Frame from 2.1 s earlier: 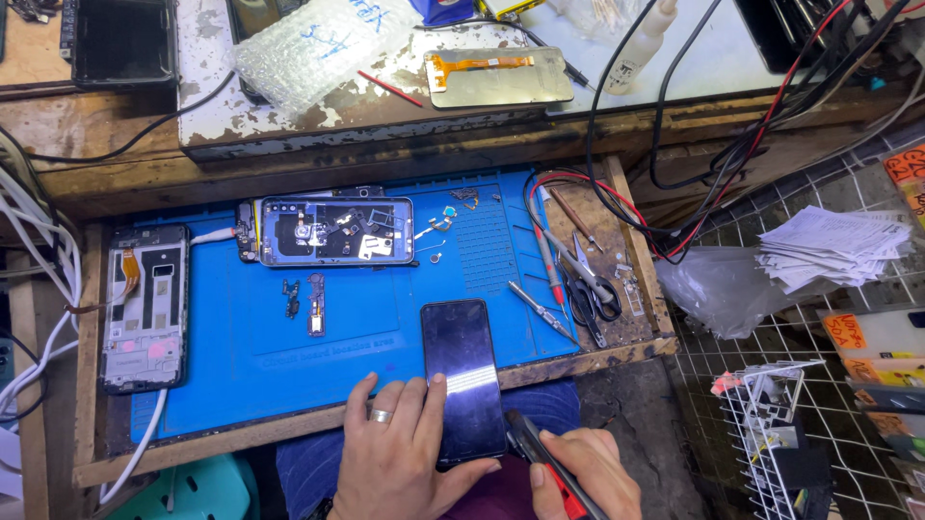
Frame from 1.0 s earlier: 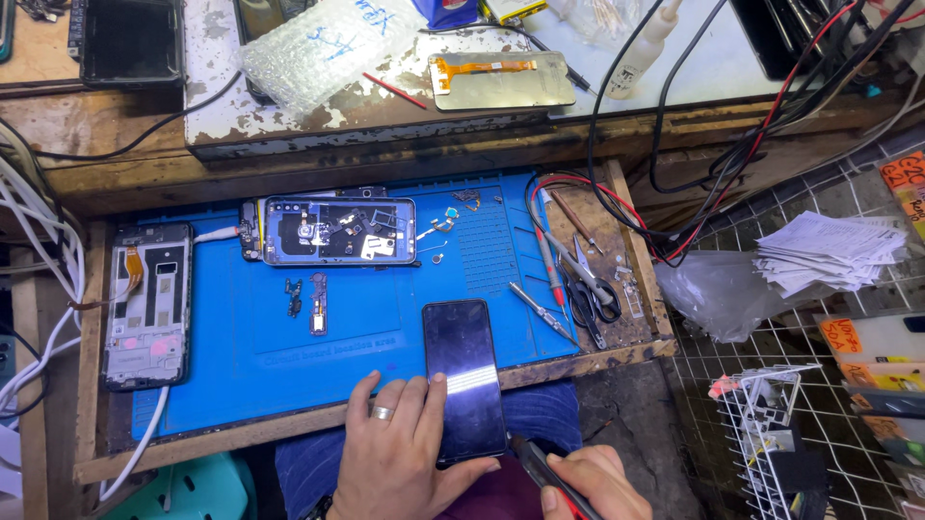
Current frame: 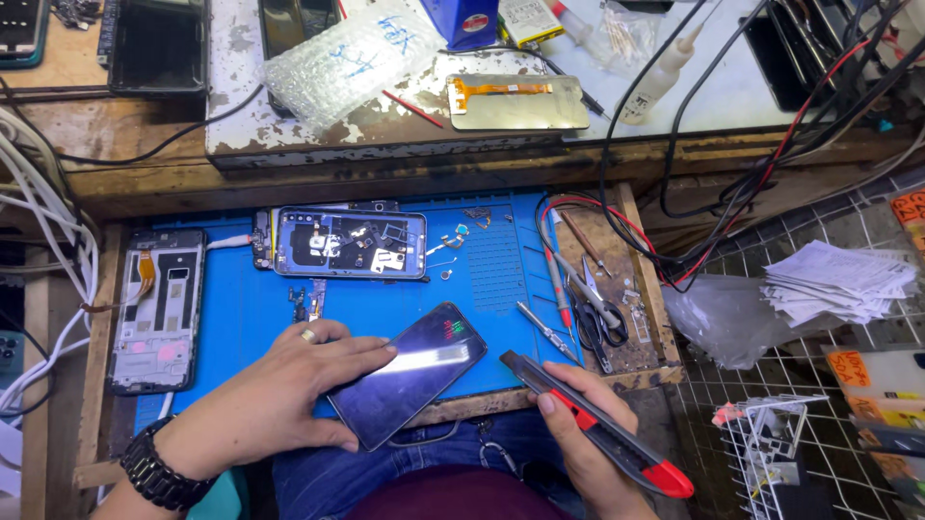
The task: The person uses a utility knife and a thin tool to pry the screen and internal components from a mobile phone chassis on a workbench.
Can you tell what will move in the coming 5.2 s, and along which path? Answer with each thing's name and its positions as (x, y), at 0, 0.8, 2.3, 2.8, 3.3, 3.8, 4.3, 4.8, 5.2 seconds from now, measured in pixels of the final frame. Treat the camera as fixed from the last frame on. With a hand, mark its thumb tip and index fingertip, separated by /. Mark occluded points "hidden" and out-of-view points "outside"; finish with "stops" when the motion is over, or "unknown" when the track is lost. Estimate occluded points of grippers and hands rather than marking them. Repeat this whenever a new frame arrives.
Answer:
black phone screen panel: (406, 376) (429, 365) (440, 328) (442, 329) (444, 343) (426, 341) stops
red and black utility knife: (596, 422) (596, 440) (557, 384) (575, 378) (576, 394) (602, 419) (564, 429) (556, 427) (552, 431)
left hand: (346, 452)/(393, 352) (420, 403)/(427, 312) (438, 379)/(417, 307) (441, 373)/(423, 304) (439, 382)/(433, 313) (416, 384)/(418, 314) (415, 387)/(422, 320) stops
right hand: (544, 400)/(550, 367) (550, 404)/(560, 367) (511, 352)/(507, 315) (536, 344)/(525, 313) (546, 372)/(545, 335) (555, 393)/(566, 355) (524, 400)/(530, 367) (517, 397)/(523, 364) (516, 401)/(520, 366)

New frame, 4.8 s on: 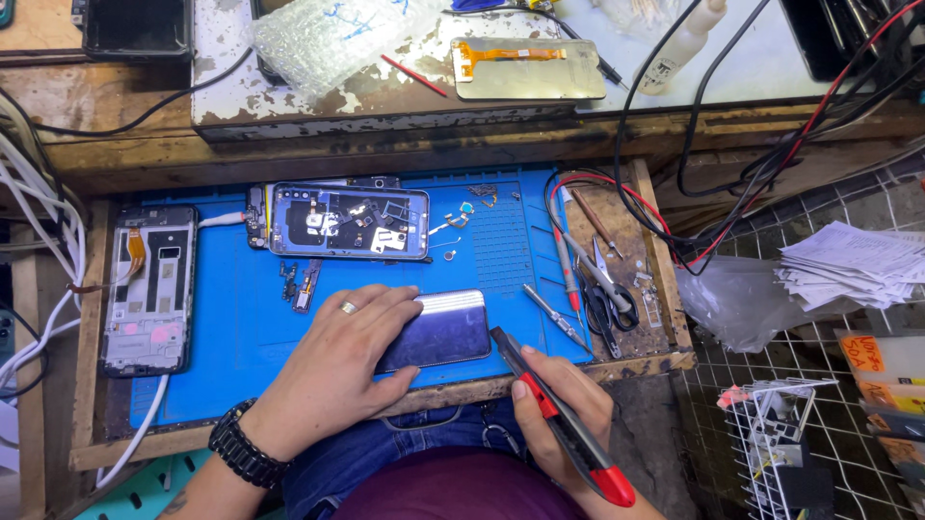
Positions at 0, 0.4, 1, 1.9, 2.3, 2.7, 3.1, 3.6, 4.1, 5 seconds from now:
red and black utility knife: (559, 415) (556, 418) (560, 439) (557, 417) (558, 424) (561, 441) (557, 444) (559, 444) (575, 417) (558, 412)
right hand: (519, 383)/(526, 348) (518, 387)/(523, 351) (521, 405)/(529, 369) (518, 387)/(524, 351) (519, 395)/(526, 359) (522, 406)/(529, 370) (521, 409)/(532, 375) (528, 412)/(537, 378) (537, 394)/(548, 357) (518, 383)/(528, 348)

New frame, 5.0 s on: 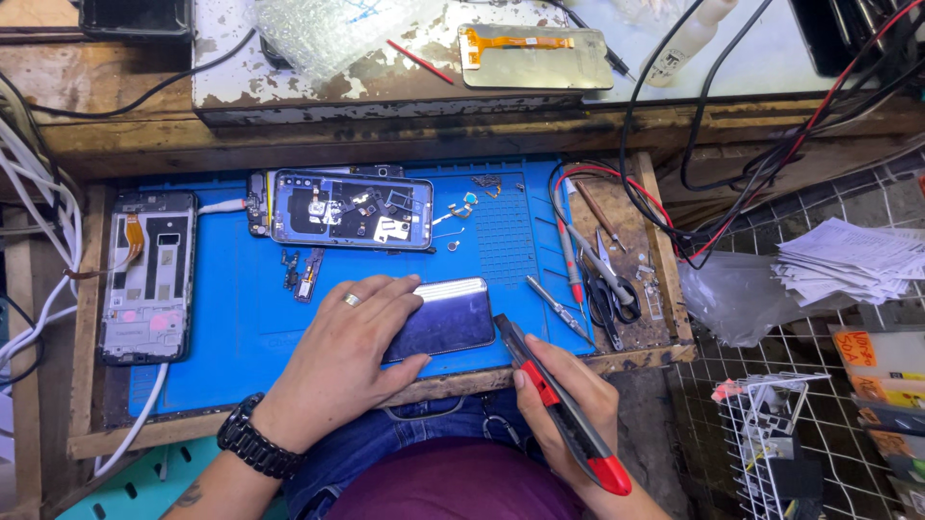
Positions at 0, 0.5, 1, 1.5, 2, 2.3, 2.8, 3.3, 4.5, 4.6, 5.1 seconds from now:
red and black utility knife: (559, 403) (562, 408) (565, 413) (566, 416) (568, 426) (560, 432) (546, 437) (537, 438) (564, 407) (560, 404) (552, 407)
right hand: (520, 374)/(530, 338) (520, 379)/(530, 343) (523, 385)/(534, 349) (524, 388)/(533, 352) (524, 395)/(534, 359) (519, 397)/(533, 363) (511, 400)/(530, 368) (507, 399)/(527, 369) (522, 377)/(537, 338) (519, 376)/(534, 337) (514, 377)/(526, 339)

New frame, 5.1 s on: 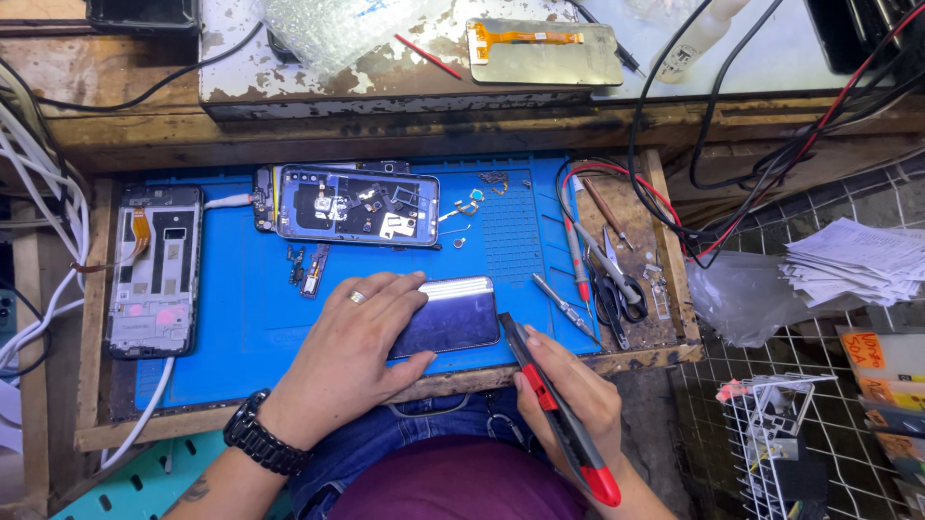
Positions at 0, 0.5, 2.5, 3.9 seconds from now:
red and black utility knife: (558, 407) (558, 413) (562, 429) (546, 436)
right hand: (520, 376)/(533, 338) (522, 384)/(536, 343) (523, 396)/(539, 359) (511, 402)/(537, 373)

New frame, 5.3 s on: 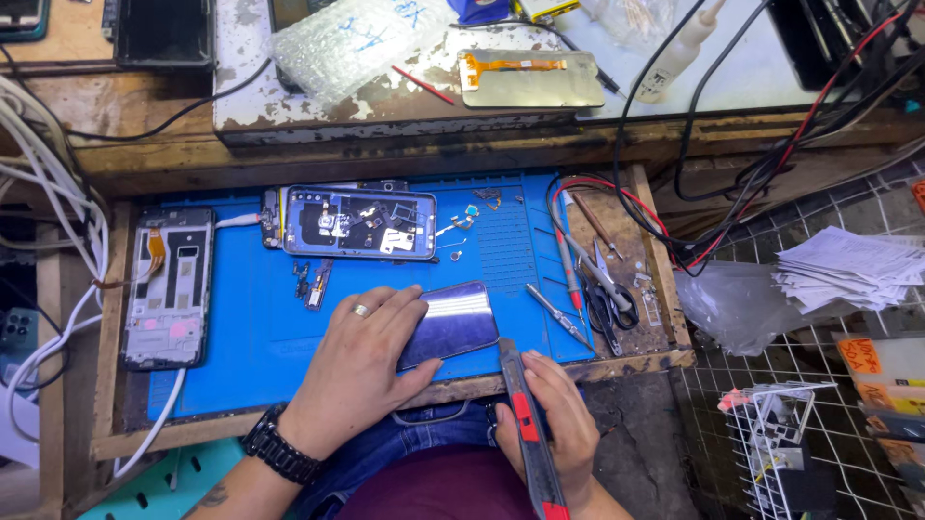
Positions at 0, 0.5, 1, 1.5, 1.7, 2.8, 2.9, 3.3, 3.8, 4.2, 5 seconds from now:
black phone screen panel: (431, 326) (430, 327) (430, 329) (441, 334) (450, 341) (458, 367) stops
red and black utility knife: (530, 435) (524, 436) (519, 437) (563, 417) (578, 401) (566, 397) (563, 400) (558, 406) (553, 416) (549, 426) (547, 434)
left hand: (434, 365)/(421, 305) (435, 367)/(421, 307) (435, 367)/(420, 308) (448, 368)/(432, 303) (464, 376)/(437, 312) (451, 461)/(437, 349) stops
right hand: (502, 405)/(529, 373) (499, 402)/(524, 376) (496, 402)/(521, 379) (524, 390)/(544, 350) (536, 379)/(551, 337) (529, 373)/(549, 334) (527, 374)/(548, 334) (523, 380)/(545, 341) (518, 387)/(543, 348) (515, 396)/(539, 357) (513, 407)/(537, 368)

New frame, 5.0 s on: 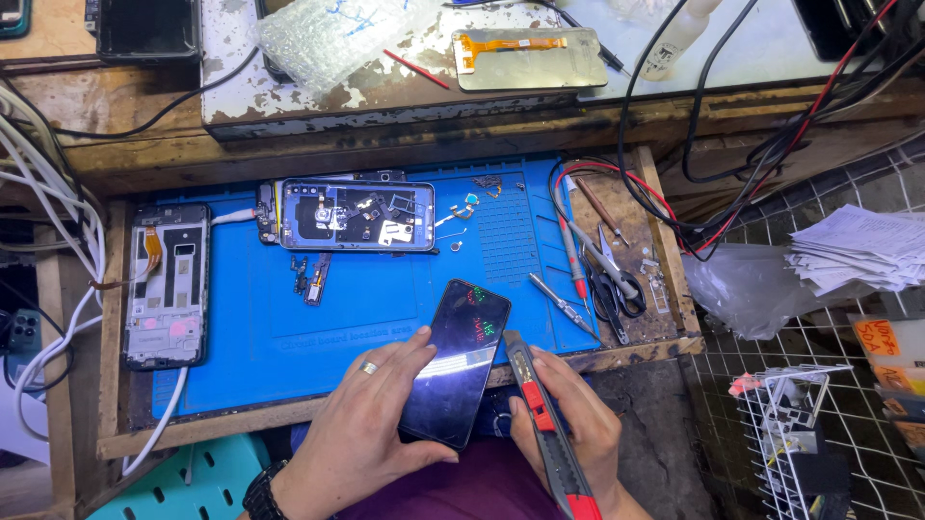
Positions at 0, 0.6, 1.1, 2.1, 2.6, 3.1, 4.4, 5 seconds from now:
black phone screen panel: (455, 363) (456, 362) (456, 361) (456, 363) (457, 361) (459, 362) (459, 356) (472, 347)
red and black utility knife: (549, 429) (546, 441) (541, 451) (531, 466) (525, 473) (521, 481) stops
left hand: (453, 460)/(431, 346) (452, 460)/(430, 347) (453, 458)/(429, 346) (454, 459)/(428, 348) (454, 459)/(428, 348) (455, 458)/(429, 347) (452, 451)/(436, 359) (487, 397)/(462, 311)
right hand: (514, 401)/(538, 361) (514, 417)/(537, 374) (511, 433)/(532, 392) (512, 461)/(527, 417) (508, 470)/(521, 430) (505, 482)/(518, 443) (506, 486)/(517, 450) (505, 486)/(515, 442)

